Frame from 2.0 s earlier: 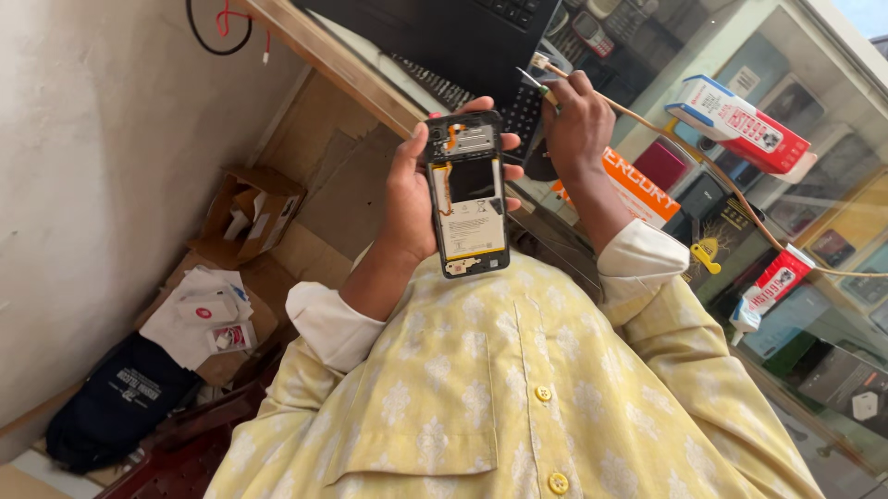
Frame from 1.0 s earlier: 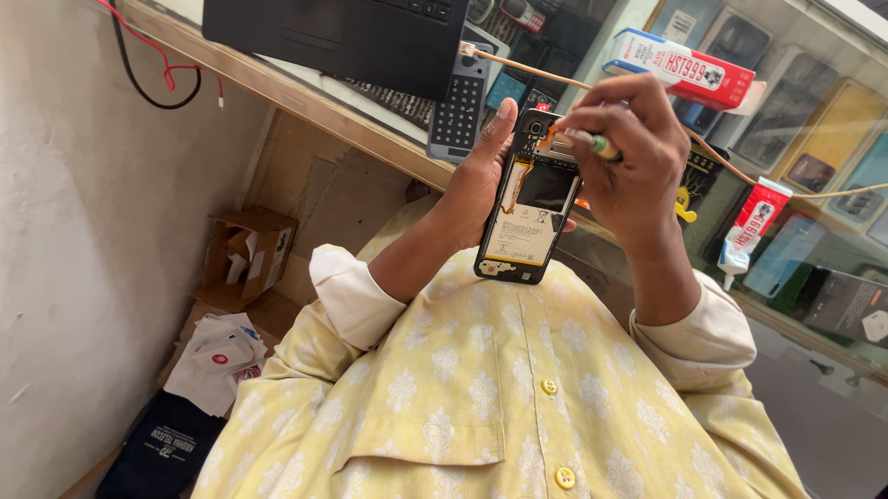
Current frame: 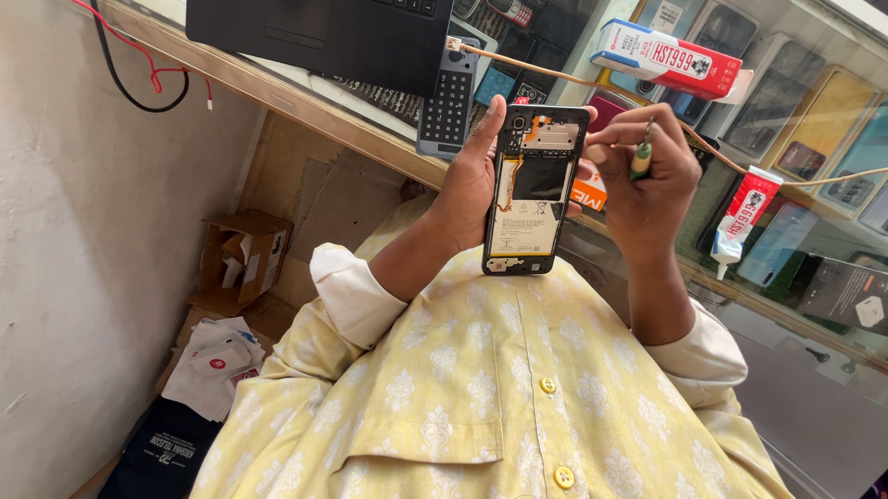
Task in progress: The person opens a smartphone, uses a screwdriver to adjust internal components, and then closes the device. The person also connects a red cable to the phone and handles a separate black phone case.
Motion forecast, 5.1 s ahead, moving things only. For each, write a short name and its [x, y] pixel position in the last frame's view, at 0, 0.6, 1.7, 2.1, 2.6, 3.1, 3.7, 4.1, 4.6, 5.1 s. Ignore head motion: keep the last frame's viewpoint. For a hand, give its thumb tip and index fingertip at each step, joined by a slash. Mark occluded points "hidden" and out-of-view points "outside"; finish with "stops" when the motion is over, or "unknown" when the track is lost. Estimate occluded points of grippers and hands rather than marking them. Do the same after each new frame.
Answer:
black smartphone with exposed battery: [534, 190] [536, 198] [518, 195] [513, 193] [516, 196] [520, 200] [525, 205] [519, 205] [517, 202] [512, 203]
green-handled screwdriver: [641, 157] [608, 194] [635, 166] [604, 196] [601, 197] [601, 197] [609, 198] [602, 190] stops
left hand: [490, 98]/[582, 119] [496, 113]/[574, 124] [481, 109]/[566, 119] [474, 111]/[553, 116] [478, 116]/[557, 123] [493, 128]/[558, 127] [515, 144]/[563, 135] [511, 144]/[554, 136] [507, 142]/[547, 132] [508, 146]/[543, 134]
right hand: [586, 138]/[596, 139] [595, 168]/[577, 149] [629, 172]/[648, 161] [602, 195]/[615, 187] [605, 192]/[614, 192] [599, 196]/[614, 196] [598, 196]/[622, 198] [604, 181]/[624, 199] [588, 185]/[606, 189] [587, 201]/[603, 190]

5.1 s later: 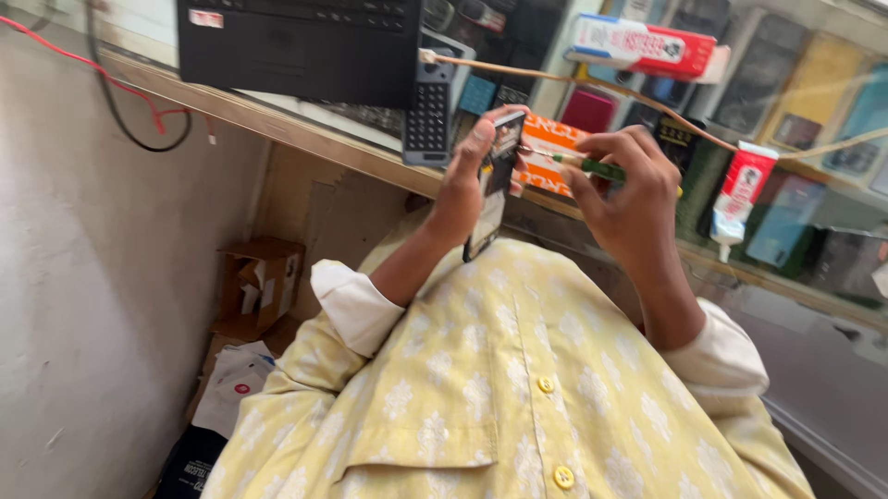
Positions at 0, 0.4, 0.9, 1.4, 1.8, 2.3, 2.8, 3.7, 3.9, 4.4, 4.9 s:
black smartphone with exposed battery: [495, 184] [483, 186] [390, 186] [364, 215] [407, 211] [478, 207] [490, 206] [493, 188] [499, 160] stops
green-handled screwdriver: [579, 162] [560, 161] [511, 119] [443, 108] [487, 70] [542, 113] [530, 139] [571, 176] [568, 181] [574, 181] [573, 174]
left hand: [484, 122]/[523, 110] [468, 120]/[508, 110] [323, 135]/[390, 104] [281, 170]/[351, 127] [338, 130]/[413, 108] [437, 112]/[507, 117] [461, 106]/[516, 117] [517, 141]/[532, 113] [516, 140]/[523, 106] stops
right hand: [570, 173]/[586, 161] [557, 157]/[567, 159] [502, 130]/[501, 111] [434, 111]/[437, 102] [467, 82]/[475, 90] [509, 123]/[518, 119] [522, 133]/[503, 120] [575, 181]/[587, 172] [570, 189]/[583, 178] [574, 188]/[584, 182] [585, 167]/[596, 171]

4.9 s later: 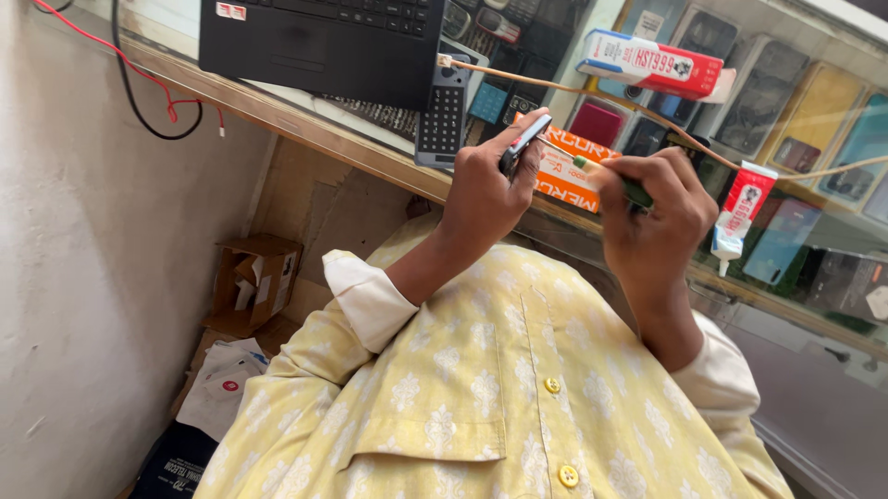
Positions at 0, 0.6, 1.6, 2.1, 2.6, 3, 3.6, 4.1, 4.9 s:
black smartphone with exposed battery: [523, 152] [521, 156] [403, 202] [398, 206] [493, 197] [527, 205] [539, 206] [544, 207] [548, 208]
green-handled screwdriver: [595, 171] [593, 171] [469, 98] [458, 82] [555, 106] [599, 132] [634, 96] [636, 96] [641, 100]
left hand: [542, 141]/[545, 107] [538, 147]/[541, 117] [371, 140]/[404, 128] [307, 116]/[412, 109] [454, 74]/[548, 112] [517, 76]/[594, 134] [538, 80]/[616, 130] [540, 79]/[619, 128] [549, 74]/[629, 130]
right hand: [607, 163]/[617, 169] [585, 182]/[602, 172] [454, 97]/[452, 83] [449, 79]/[454, 66] [515, 115]/[524, 108] [566, 122]/[557, 107] [572, 123]/[576, 114] [582, 116]/[581, 117] [590, 117]/[588, 116]

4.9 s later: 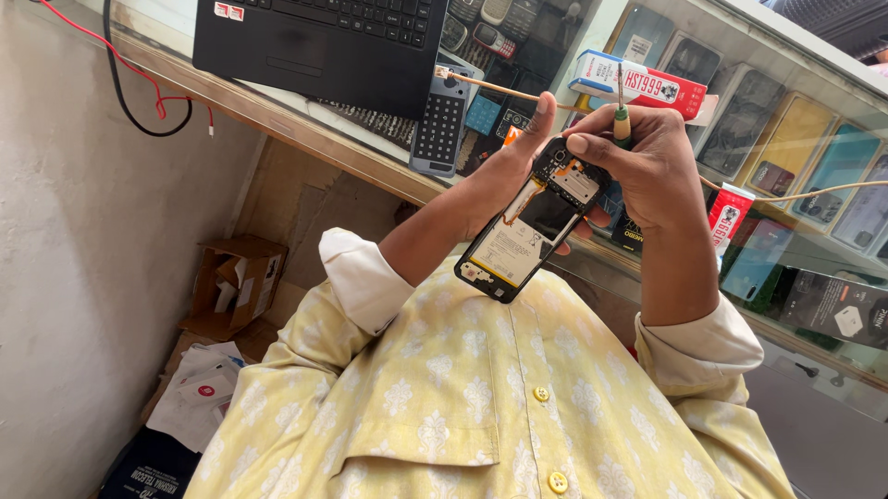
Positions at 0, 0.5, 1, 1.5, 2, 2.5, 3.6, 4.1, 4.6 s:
green-handled screwdriver: [622, 125] [620, 123] [611, 148] [596, 159] [630, 128] [636, 123] [612, 178] [628, 171] [629, 174]
left hand: [537, 97]/[611, 152] [545, 95]/[616, 157] [537, 97]/[607, 156] [537, 104]/[593, 151] [560, 107]/[616, 173] [592, 168]/[608, 155] [543, 98]/[613, 142] [550, 114]/[578, 129] [557, 116]/[579, 136]
right hand: [575, 138]/[573, 137] [571, 131]/[578, 129] [566, 141]/[572, 127] [589, 157]/[572, 138] [583, 144]/[589, 137] [583, 140]/[585, 133] [609, 185]/[619, 169] [630, 174]/[635, 163] [630, 172]/[630, 164]

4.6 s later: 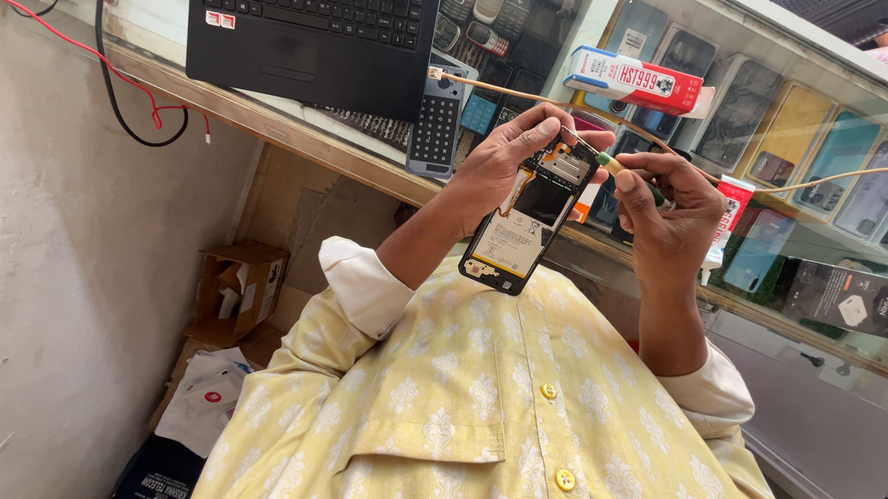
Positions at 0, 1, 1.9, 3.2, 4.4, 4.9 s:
black smartphone with exposed battery: [529, 212] [532, 215] [539, 218] [545, 215] [532, 220] [508, 208]
green-handled screwdriver: [622, 173] [634, 187] [642, 188] [649, 172] [616, 155] [609, 123]
left hand: [546, 117]/[569, 137] [576, 139]/[576, 149] [581, 164]/[600, 133] [588, 158]/[593, 155] [564, 163]/[563, 168] [524, 166]/[549, 149]
right hand: [622, 172]/[623, 162] [634, 184]/[646, 176] [638, 185]/[658, 177] [640, 182]/[658, 170] [609, 160]/[623, 154] [629, 137]/[623, 106]

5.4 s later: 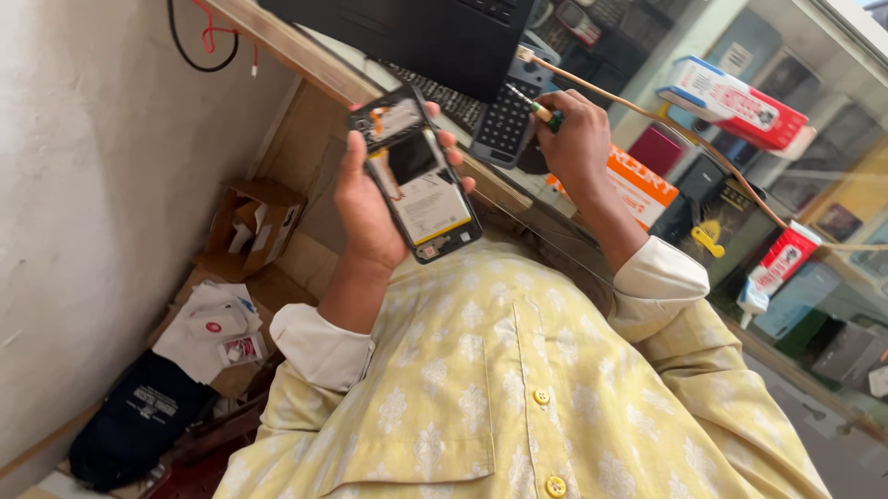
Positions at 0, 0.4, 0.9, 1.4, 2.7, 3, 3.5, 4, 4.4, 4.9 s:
black smartphone with exposed battery: [416, 175] [377, 133] [402, 76] [440, 54] [425, 0] outside outside outside [429, 17] [429, 15]
green-handled screwdriver: [544, 114] [517, 104] [497, 100] [527, 158] [577, 126] [559, 148] [536, 134] [529, 135] [514, 137] [520, 139]
left hand: [346, 132]/[427, 111] [301, 89]/[386, 70] [340, 22]/[422, 20] [421, 20]/outside outside outside outside [343, 3]/outside [364, 35]/outside [371, 25]/outside
right hand: [533, 114]/[538, 103] [510, 104]/[509, 94] [494, 102]/[505, 92] [511, 143]/[517, 133] [604, 129]/[567, 115] [558, 160]/[579, 157] [536, 138]/[553, 137] [531, 134]/[548, 134] [507, 141]/[530, 145] [526, 127]/[536, 140]

